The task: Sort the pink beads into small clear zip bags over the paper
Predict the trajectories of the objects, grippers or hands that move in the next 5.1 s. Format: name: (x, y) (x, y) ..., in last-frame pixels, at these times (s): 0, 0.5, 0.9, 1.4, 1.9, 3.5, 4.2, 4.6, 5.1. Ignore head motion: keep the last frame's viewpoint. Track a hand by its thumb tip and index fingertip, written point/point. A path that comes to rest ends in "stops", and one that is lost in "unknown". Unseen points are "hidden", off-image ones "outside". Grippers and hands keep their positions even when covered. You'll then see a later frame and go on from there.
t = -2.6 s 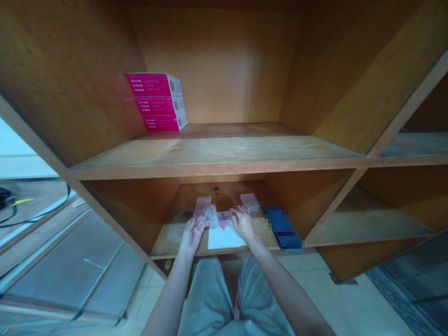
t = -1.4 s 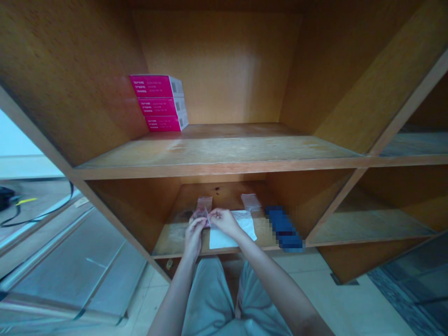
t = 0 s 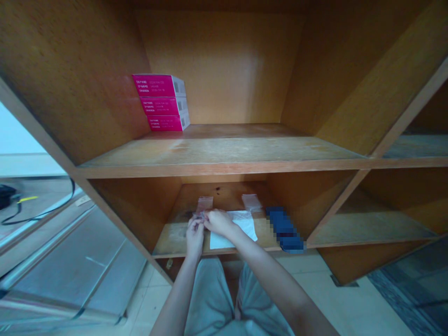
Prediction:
small clear zip bag: (201, 218) (201, 219) (202, 219) (203, 219) (206, 218) (208, 220) (207, 219) (208, 219) (212, 220)
left hand: (203, 222)/(206, 223) (200, 222)/(202, 225) (201, 221)/(203, 223) (197, 219)/(196, 217) (202, 221)/(199, 215) (212, 227)/(209, 207) (210, 221)/(207, 213) (211, 221)/(208, 213) (216, 224)/(215, 214)
right hand: (205, 220)/(207, 220) (209, 215)/(211, 212) (209, 217)/(206, 218) (209, 214)/(208, 215) (215, 214)/(211, 214) (212, 222)/(210, 224) (232, 199)/(226, 202) (239, 204)/(229, 200) (240, 207)/(228, 203)

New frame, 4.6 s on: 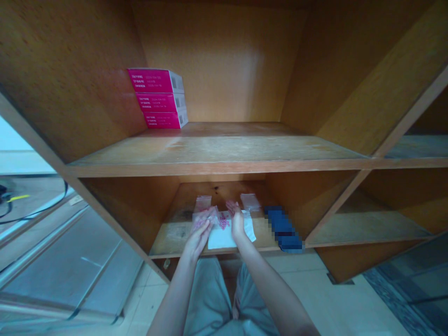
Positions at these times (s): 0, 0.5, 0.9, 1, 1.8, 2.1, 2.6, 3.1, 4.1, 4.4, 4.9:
small clear zip bag: (206, 218) (210, 220) (216, 220) (217, 220) (220, 217) (220, 216) (221, 214) (222, 212) (213, 213) (220, 215) (220, 216)
left hand: (209, 221)/(206, 212) (214, 223)/(213, 213) (221, 224)/(220, 214) (223, 224)/(221, 215) (228, 221)/(227, 215) (228, 220)/(227, 213) (228, 218)/(226, 211) (229, 217)/(228, 210) (219, 214)/(219, 210) (227, 219)/(224, 212) (226, 221)/(225, 214)

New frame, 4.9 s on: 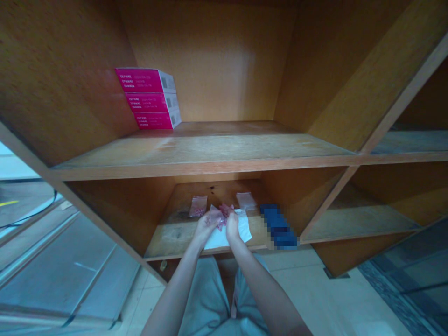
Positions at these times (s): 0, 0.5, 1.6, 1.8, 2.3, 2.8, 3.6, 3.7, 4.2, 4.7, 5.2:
small clear zip bag: (215, 216) (207, 216) (201, 217) (201, 218) (201, 217) (204, 216) (213, 210) (215, 214) (214, 216) (215, 222) (215, 227)
left hand: (222, 220)/(221, 214) (211, 217)/(209, 210) (207, 218)/(206, 212) (207, 218)/(206, 212) (205, 217)/(204, 210) (207, 219)/(206, 210) (208, 219)/(208, 214) (206, 217)/(209, 213) (203, 216)/(208, 212) (210, 220)/(209, 217) (212, 220)/(211, 219)
right hand: (230, 208)/(222, 205) (230, 208)/(222, 205) (229, 207)/(219, 209) (229, 207)/(218, 209) (214, 214)/(215, 217) (212, 214)/(218, 211) (223, 206)/(225, 200) (224, 206)/(225, 201) (224, 209)/(223, 204) (220, 215)/(219, 210) (223, 218)/(222, 222)

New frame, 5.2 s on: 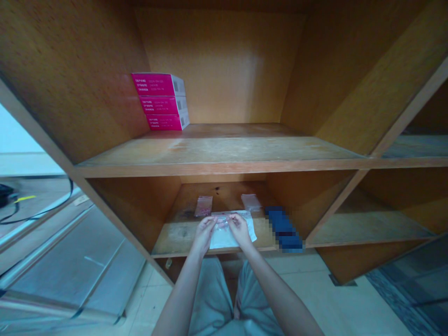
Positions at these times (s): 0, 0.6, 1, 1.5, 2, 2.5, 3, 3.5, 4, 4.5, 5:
small clear zip bag: (221, 227) (222, 230) (222, 232) (221, 233) (221, 230) (222, 229) (222, 225) (223, 218) (224, 217) (224, 217) (237, 205)
right hand: (229, 219)/(228, 222) (229, 221)/(227, 223) (225, 224)/(223, 224) (225, 224)/(224, 225) (226, 220)/(224, 223) (227, 218)/(224, 224) (233, 215)/(230, 211) (231, 217)/(229, 212) (230, 218)/(228, 213) (231, 218)/(229, 211) (243, 208)/(241, 203)

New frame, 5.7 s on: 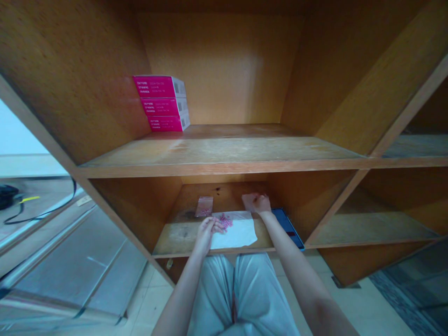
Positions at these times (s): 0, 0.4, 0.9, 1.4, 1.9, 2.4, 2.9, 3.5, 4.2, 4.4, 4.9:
small clear zip bag: (204, 206) (204, 206) (205, 207) (202, 199) (213, 217) (213, 219) (212, 219) (208, 220) (208, 220) (207, 219) (205, 218)
left hand: (216, 219)/(217, 221) (211, 218)/(212, 217) (210, 213)/(210, 211) (200, 201)/(199, 201) (204, 218)/(201, 217) (204, 218)/(201, 217) (209, 223)/(209, 222) stops
right hand: (255, 198)/(252, 198) (240, 209)/(234, 201) (236, 215)/(229, 208) (237, 215)/(230, 209) (237, 214)/(230, 209) (225, 216)/(223, 213) (220, 215)/(217, 215) (215, 218)/(209, 221) (211, 218)/(211, 221) (211, 217)/(212, 218) (209, 217)/(208, 216)

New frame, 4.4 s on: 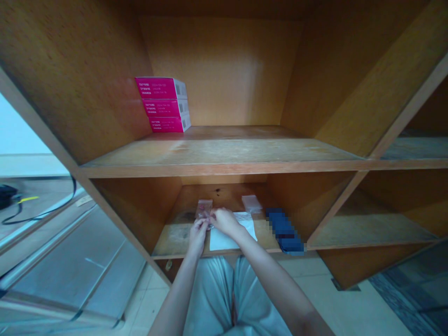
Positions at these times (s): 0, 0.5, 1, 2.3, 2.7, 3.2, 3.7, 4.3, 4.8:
left hand: (209, 221)/(210, 222) (208, 222)/(209, 223) (207, 221)/(207, 222) (204, 219)/(202, 214) (214, 228)/(213, 219) (210, 228)/(209, 212) (209, 223)/(206, 213) (209, 224)/(207, 214) (213, 225)/(210, 214)
right hand: (211, 218)/(212, 219) (209, 218)/(208, 217) (215, 212)/(214, 209) (216, 216)/(214, 218) (211, 219)/(210, 223) (213, 227)/(212, 230) (220, 221)/(216, 225) (243, 207)/(235, 202) (241, 210)/(231, 207)

